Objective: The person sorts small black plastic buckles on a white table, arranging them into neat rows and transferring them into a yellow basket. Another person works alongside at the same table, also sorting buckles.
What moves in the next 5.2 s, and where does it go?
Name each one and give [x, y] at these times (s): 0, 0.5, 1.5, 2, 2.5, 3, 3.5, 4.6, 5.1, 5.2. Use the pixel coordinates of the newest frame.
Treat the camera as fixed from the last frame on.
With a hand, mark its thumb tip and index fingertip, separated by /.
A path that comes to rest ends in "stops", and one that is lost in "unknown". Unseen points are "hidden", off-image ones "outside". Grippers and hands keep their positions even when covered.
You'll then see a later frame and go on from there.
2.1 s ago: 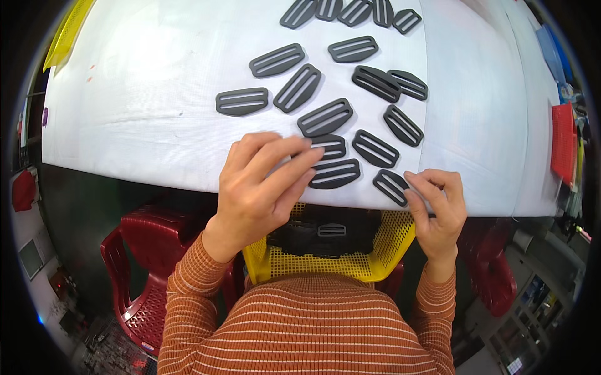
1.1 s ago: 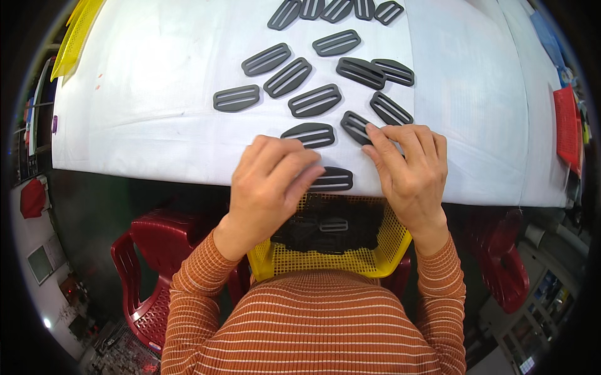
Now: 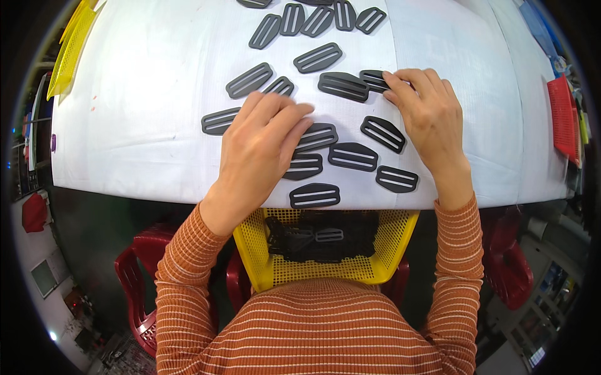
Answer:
black plastic buckle: [279, 88] [279, 88] [282, 114] [279, 122] [279, 122] [280, 125] [277, 126] [268, 122] stops
black plastic buckle: [221, 121] [221, 121] [221, 121] [236, 111] [230, 122] stops
black plastic buckle: [317, 57] [317, 57] [325, 65] [336, 67] stops
black plastic buckle: [343, 86] [357, 93] [343, 109] stops
black plastic buckle: [377, 81] [399, 99] stops
left hand: [301, 121]/[308, 106] [350, 96]/[352, 74] [270, 116]/[273, 99] [221, 125]/[225, 107] [217, 114]/[215, 94] [263, 131]/[278, 105] [264, 133]/[280, 106] [210, 105]/[211, 90] [233, 190]/[193, 87] [233, 198]/[196, 85]
right hand: [391, 92]/[390, 80] [393, 64]/[394, 60] [317, 61]/[315, 51] [304, 43]/[307, 47] unknown

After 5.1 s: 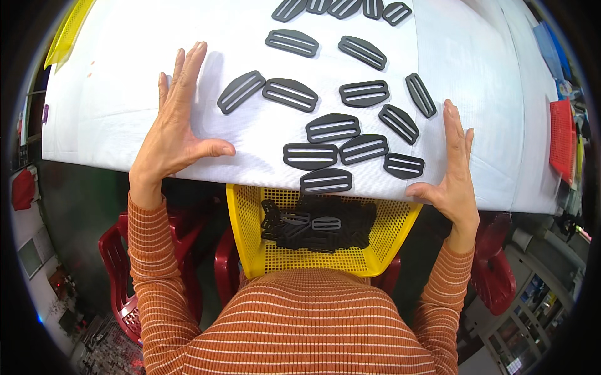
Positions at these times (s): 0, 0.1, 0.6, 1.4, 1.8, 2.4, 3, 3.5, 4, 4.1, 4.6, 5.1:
black plastic buckle: [399, 124] [399, 124] [399, 124] [398, 121] [399, 121] [397, 126] [399, 122] [410, 126] [404, 147] [417, 149] [427, 176] [457, 161]
left hand: [235, 167]/[204, 52] [233, 176]/[208, 51] [265, 163]/[252, 37] [372, 121]/[387, 101] [374, 120]/[387, 100] [382, 122]/[398, 99] [386, 124]/[393, 105] [402, 144]/[405, 119] [383, 151]/[405, 130] [394, 158]/[414, 137] [404, 185]/[425, 163] [393, 219]/[418, 195]
right hand: [399, 199]/[443, 109] [395, 203]/[440, 106] [396, 185]/[425, 89] [386, 161]/[388, 121] [392, 160]/[391, 121] [475, 194]/[480, 191] [494, 139]/[483, 101] [495, 115]/[510, 73] [440, 127]/[452, 71] [395, 164]/[429, 94] [412, 179]/[435, 132] [482, 123]/[455, 132]

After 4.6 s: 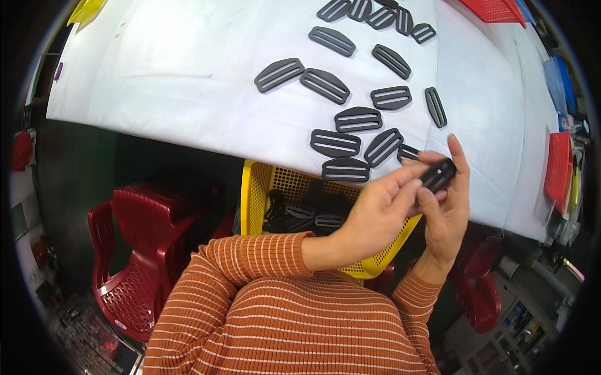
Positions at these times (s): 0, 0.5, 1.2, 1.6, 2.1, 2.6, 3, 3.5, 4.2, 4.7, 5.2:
black plastic buckle: [437, 176] [463, 167] hidden hidden hidden hidden hidden hidden hidden hidden hidden
black plastic buckle: hidden hidden hidden hidden hidden hidden [335, 121] [334, 120] [312, 139] [300, 97] [300, 97]
black plastic buckle: hidden hidden hidden hidden hidden hidden [370, 154] [370, 154] [359, 167] [374, 173] [369, 165]
left hand: [416, 181]/[434, 166] [405, 211]/[428, 191] [358, 135]/[360, 80] [321, 201]/[341, 163] outside [347, 61]/[363, 31] [310, 129]/[339, 113] [309, 126]/[336, 109] [295, 144]/[314, 123] [355, 192]/[366, 157] [350, 180]/[365, 142]
right hand: [425, 175]/[446, 138] [487, 134]/[462, 142] [363, 134]/[372, 93] [355, 203]/[354, 180] outside [376, 53]/[373, 27] [425, 140]/[428, 118] [376, 176]/[382, 156] [367, 178]/[375, 155] outside/[487, 348] unknown

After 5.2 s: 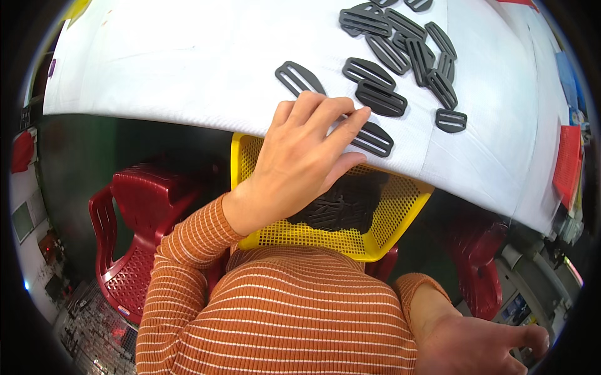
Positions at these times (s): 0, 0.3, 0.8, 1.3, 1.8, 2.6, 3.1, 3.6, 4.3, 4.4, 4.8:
black plastic buckle: [300, 81] [300, 81] [300, 81] [300, 81] [300, 81] [297, 70] [309, 98] [310, 102] [311, 101] [311, 101] [326, 95]
black plastic buckle: [369, 138] [363, 138] [364, 140] [362, 135] [369, 160] hidden hidden hidden hidden hidden hidden
black plastic buckle: [380, 98] [380, 98] [380, 98] [380, 98] [380, 98] [373, 96] [381, 108] [379, 134] stops
left hand: [348, 155]/[364, 112] [339, 141]/[365, 118] [338, 142]/[363, 119] [336, 140]/[361, 117] [335, 154]/[351, 138] [275, 83]/[289, 47] [286, 107]/[304, 73] [283, 115]/[302, 75] [213, 96]/[216, 64] [237, 102]/[243, 67] [294, 96]/[306, 74]

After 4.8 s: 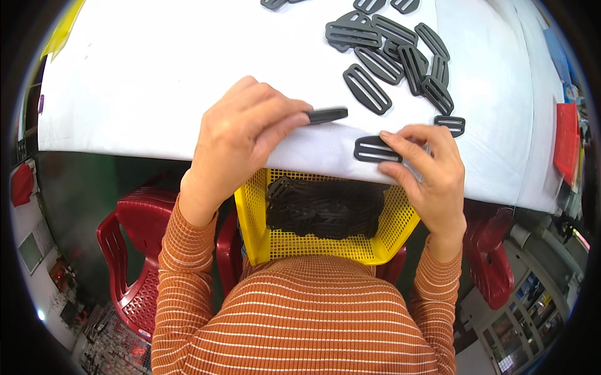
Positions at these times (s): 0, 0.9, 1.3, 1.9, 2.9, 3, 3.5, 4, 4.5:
black plastic buckle: [449, 126] [447, 126] [432, 132] [406, 154] [406, 154] [406, 155] stops
black plastic buckle: [437, 95] [437, 95] [437, 95] [437, 95] [437, 95] [437, 95] [400, 125] [397, 133] [397, 133]
black plastic buckle: [412, 69] [412, 69] [412, 69] [369, 130] [374, 116] [367, 126] [354, 130] stops
black plastic buckle: [439, 69] [439, 69] [439, 69] [441, 78] [459, 75] stops
black plastic buckle: [353, 36] [353, 36] [353, 36] [353, 36] [353, 36] [353, 36] [353, 36] [357, 38] [308, 81]
black plastic buckle: hidden hidden [407, 55] [407, 55] [407, 55] [407, 55] [407, 55] [407, 55] [400, 73]
left hand: [291, 120]/[300, 96] [340, 135]/[365, 90] [371, 208]/[400, 186] [344, 144]/[368, 118] [342, 134]/[361, 114] [337, 129]/[351, 112] [266, 75]/[276, 53] [342, 50]/[351, 23] [288, 96]/[300, 66]
right hand: [388, 159]/[391, 133] [462, 144]/[456, 118] [443, 144]/[447, 126] [425, 118]/[431, 97] [423, 157]/[431, 132] [414, 170]/[421, 143] [417, 127]/[422, 103] [401, 108]/[403, 89] [406, 91]/[412, 72]

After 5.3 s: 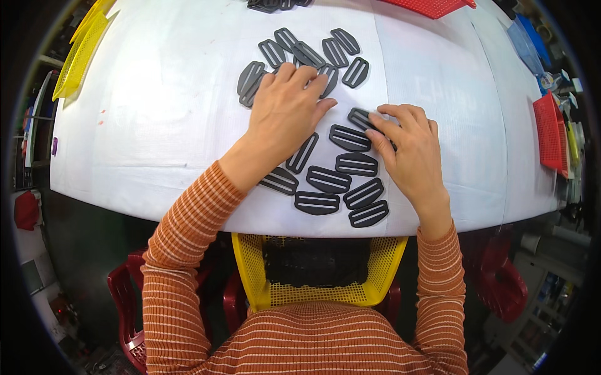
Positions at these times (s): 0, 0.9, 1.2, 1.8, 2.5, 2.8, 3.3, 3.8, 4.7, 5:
black plastic buckle: [316, 202] [316, 202] [316, 202] [316, 202] [316, 202] [316, 202] [311, 198] [306, 210] [306, 210] hidden
black plastic buckle: [364, 120] [370, 128] [370, 128] [378, 120] stops
black plastic buckle: [329, 179] [329, 179] [329, 179] [329, 179] [329, 179] [329, 179] [329, 179] [324, 173] [314, 187] hidden
black plastic buckle: [279, 181] [279, 181] [279, 181] [279, 181] [279, 181] [279, 181] [280, 178] [260, 182] stops
black plastic buckle: [356, 164] [356, 164] [356, 164] [356, 164] [356, 164] [356, 164] [356, 164] [356, 164] [364, 155] [370, 153]
black plastic buckle: [301, 153] [301, 153] [301, 153] [301, 153] [301, 153] [301, 153] [301, 153] [301, 153] [282, 135] [277, 135]
black plastic buckle: [327, 81] [320, 105] stops
left hand: [322, 96]/[325, 79] [291, 115]/[304, 101] outside outside outside outside [271, 189]/[282, 168] [230, 146]/[224, 157] [273, 134]/[270, 119] [350, 198]/[347, 184]
right hand: [373, 132]/[376, 113] [408, 89]/[405, 83] [430, 126]/[422, 115] [390, 139]/[388, 125] [345, 155]/[335, 146] [348, 175]/[344, 157] [331, 209]/[326, 197] [335, 187]/[334, 170] [371, 162]/[376, 152] [389, 190]/[394, 174]

